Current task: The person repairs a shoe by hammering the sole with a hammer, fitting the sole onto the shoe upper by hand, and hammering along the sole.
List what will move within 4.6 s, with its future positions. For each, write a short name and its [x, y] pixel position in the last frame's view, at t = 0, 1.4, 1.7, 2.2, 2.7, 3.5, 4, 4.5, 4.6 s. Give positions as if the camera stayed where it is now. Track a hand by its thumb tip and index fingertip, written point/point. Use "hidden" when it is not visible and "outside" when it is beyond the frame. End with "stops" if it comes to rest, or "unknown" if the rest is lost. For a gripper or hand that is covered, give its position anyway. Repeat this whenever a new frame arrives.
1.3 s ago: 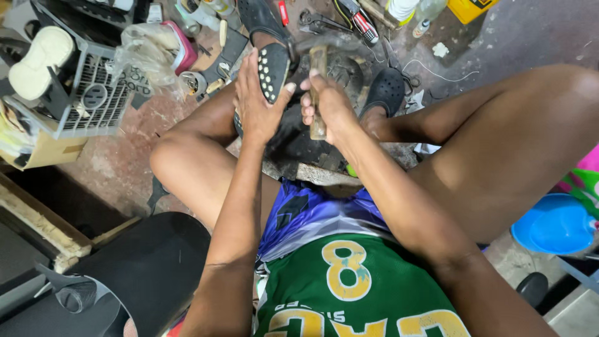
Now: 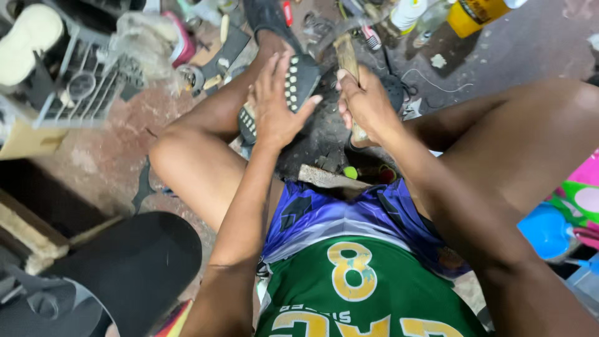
wooden-handled hammer: [349, 67] [345, 106] [343, 98] [337, 95] [333, 85] [346, 106] [370, 87] [345, 108] [353, 104]
left hand: [319, 101]/[284, 53] [316, 97]/[281, 54] [313, 94]/[278, 55] [308, 87]/[272, 52] [305, 90]/[271, 58] [313, 106]/[284, 62] [312, 110]/[281, 65] [312, 101]/[280, 57] [310, 103]/[279, 61]
right hand: [352, 64]/[348, 73] [347, 91]/[332, 104] [349, 86]/[334, 99] [335, 92]/[326, 103] [328, 87]/[321, 100] [347, 84]/[339, 103] [370, 79]/[355, 95] [348, 93]/[335, 110] [356, 94]/[341, 109]

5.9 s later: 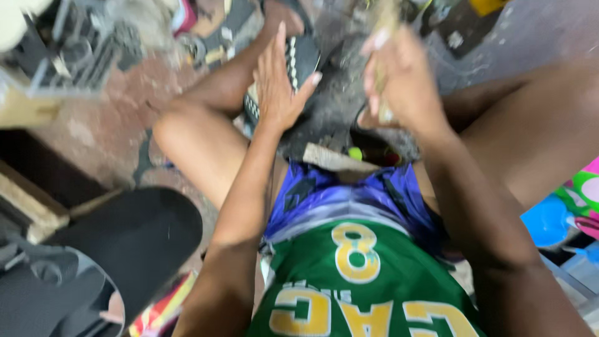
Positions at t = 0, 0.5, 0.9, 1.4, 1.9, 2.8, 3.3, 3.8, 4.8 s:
wooden-handled hammer: [384, 42] [386, 52] [411, 52] [410, 48] [359, 56] [415, 55] [454, 88] [354, 95] [471, 96]
black sneaker with white-dotted sole: [284, 79] [287, 89] [289, 88] [285, 86] [286, 83] [283, 81] [280, 87] [273, 80] [344, 40]
left hand: [320, 81]/[278, 32] [327, 92]/[287, 40] [331, 94]/[291, 34] [326, 83]/[303, 33] [322, 84]/[300, 33] [321, 84]/[288, 27] [317, 94]/[286, 29] [317, 85]/[280, 21] [333, 94]/[304, 24]
right hand: [374, 54]/[366, 64] [367, 43]/[375, 60] [365, 75]/[362, 74] [374, 65]/[389, 57] [331, 70]/[344, 62] [392, 73]/[377, 75] [387, 91]/[380, 94] [352, 99]/[359, 93] [448, 116]/[445, 102]

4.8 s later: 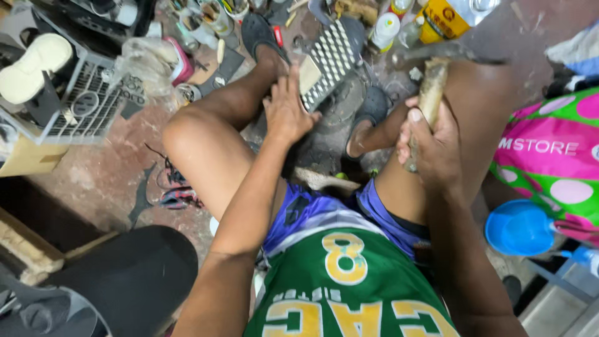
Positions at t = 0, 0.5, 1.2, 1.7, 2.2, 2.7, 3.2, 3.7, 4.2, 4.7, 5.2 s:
wooden-handled hammer: [431, 94] [417, 95] [516, 108] [518, 84] [514, 97] [510, 107] [493, 119] [493, 117] [477, 109] [464, 113] [447, 111]
black sneaker with white-dotted sole: [326, 67] [373, 33] [352, 23] [376, 166] [385, 196] [377, 214] [357, 210] [379, 226] [376, 219] [370, 211] [363, 199]
left hand: [320, 113]/[292, 57] [365, 67]/[350, 13] [306, 31]/[321, 23] [336, 185]/[383, 185] [333, 209]/[395, 225] [363, 235]/[404, 267] [309, 217]/[345, 210] [352, 186]/[367, 127] [420, 174]/[428, 140] [395, 154]/[399, 146] [395, 143]/[399, 121]
right hand: [415, 110]/[412, 102] [400, 118]/[400, 107] [447, 130]/[480, 100] [458, 139]/[478, 74] [467, 157]/[471, 85] [467, 167]/[470, 91] [424, 188]/[456, 121] [429, 199]/[449, 135] [427, 185]/[439, 131] [419, 174]/[434, 127] [392, 161]/[422, 126]

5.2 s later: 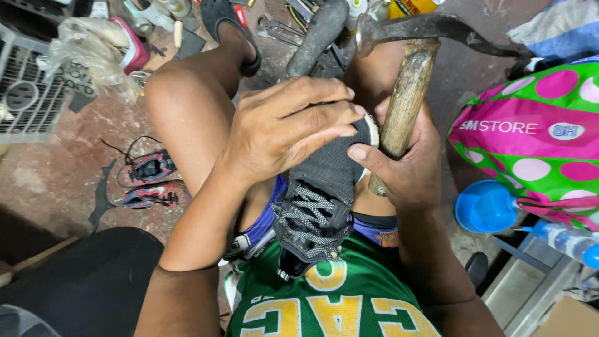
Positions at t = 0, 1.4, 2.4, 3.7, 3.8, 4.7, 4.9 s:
wooden-handled hammer: [405, 94] [396, 71] [446, 74] [481, 66] [479, 67] [493, 90] [477, 106]
black sneaker with white-dotted sole: [323, 192] [318, 186] [336, 191] [350, 176] [358, 169] [359, 149] [343, 149]
left hand: [350, 132]/[351, 109] [331, 111]/[321, 97] [354, 111]/[352, 85] [373, 104]/[369, 84] [376, 113]/[369, 93] [344, 216]/[307, 171] [324, 180]/[296, 131]
right hand: [353, 149]/[382, 110] [339, 146]/[373, 95] [399, 127]/[416, 91] [413, 122]/[448, 79] [401, 129]/[447, 84] [418, 129]/[451, 106] [403, 139]/[448, 109]

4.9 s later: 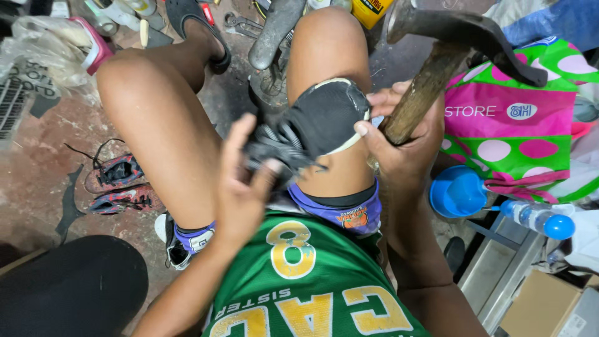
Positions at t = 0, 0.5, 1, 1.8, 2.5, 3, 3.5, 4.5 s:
wooden-handled hammer: [426, 84] [418, 78] [399, 69] [394, 78] [398, 77] [415, 69] [400, 78] [366, 70]
black sneaker with white-dotted sole: [301, 133] [264, 87] [264, 74] [256, 69] [264, 78] [273, 73] [277, 77] [273, 104]
left hand: [284, 165]/[251, 115] [235, 82]/[246, 24] [227, 60]/[252, 8] [223, 53]/[243, 3] [228, 48]/[249, 5] [238, 56]/[259, 18] [240, 56]/[251, 32] [229, 95]/[228, 66]
right hand: [360, 121]/[400, 89] [375, 102]/[402, 72] [355, 107]/[383, 71] [357, 119]/[369, 82] [368, 106]/[375, 78] [366, 115]/[399, 81] [378, 111]/[394, 91] [325, 106]/[357, 68]

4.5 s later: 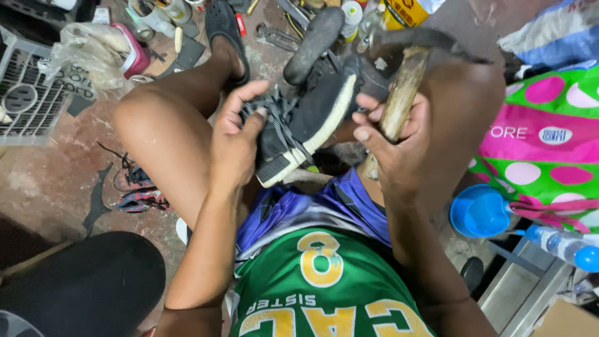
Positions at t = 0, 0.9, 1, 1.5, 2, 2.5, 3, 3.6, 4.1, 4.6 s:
wooden-handled hammer: [402, 94] [319, 135] [312, 138] [286, 150] [286, 150] [286, 150] [286, 150] [312, 140] [323, 145] [338, 152]
black sneaker with white-dotted sole: [307, 120] [295, 99] [289, 97] [349, 41] [323, 27] [278, 55] [304, 65] [314, 48] [309, 53] [301, 56]
left hand: [265, 109]/[267, 82] [261, 117]/[258, 86] [254, 118]/[252, 85] [242, 109]/[240, 77] [234, 115]/[235, 88] [260, 85]/[243, 66] [265, 99]/[278, 95] [327, 74]/[286, 22] [321, 94]/[295, 34] [335, 71]/[311, 7]
right hand: [360, 127]/[395, 92] [285, 143]/[284, 133] [298, 135]/[295, 133] [359, 69]/[363, 45] [341, 22]/[344, 38] [269, 90]/[301, 70] [290, 93]/[302, 81] [304, 146]/[312, 131] [281, 136]/[284, 126] [329, 165]/[324, 149]

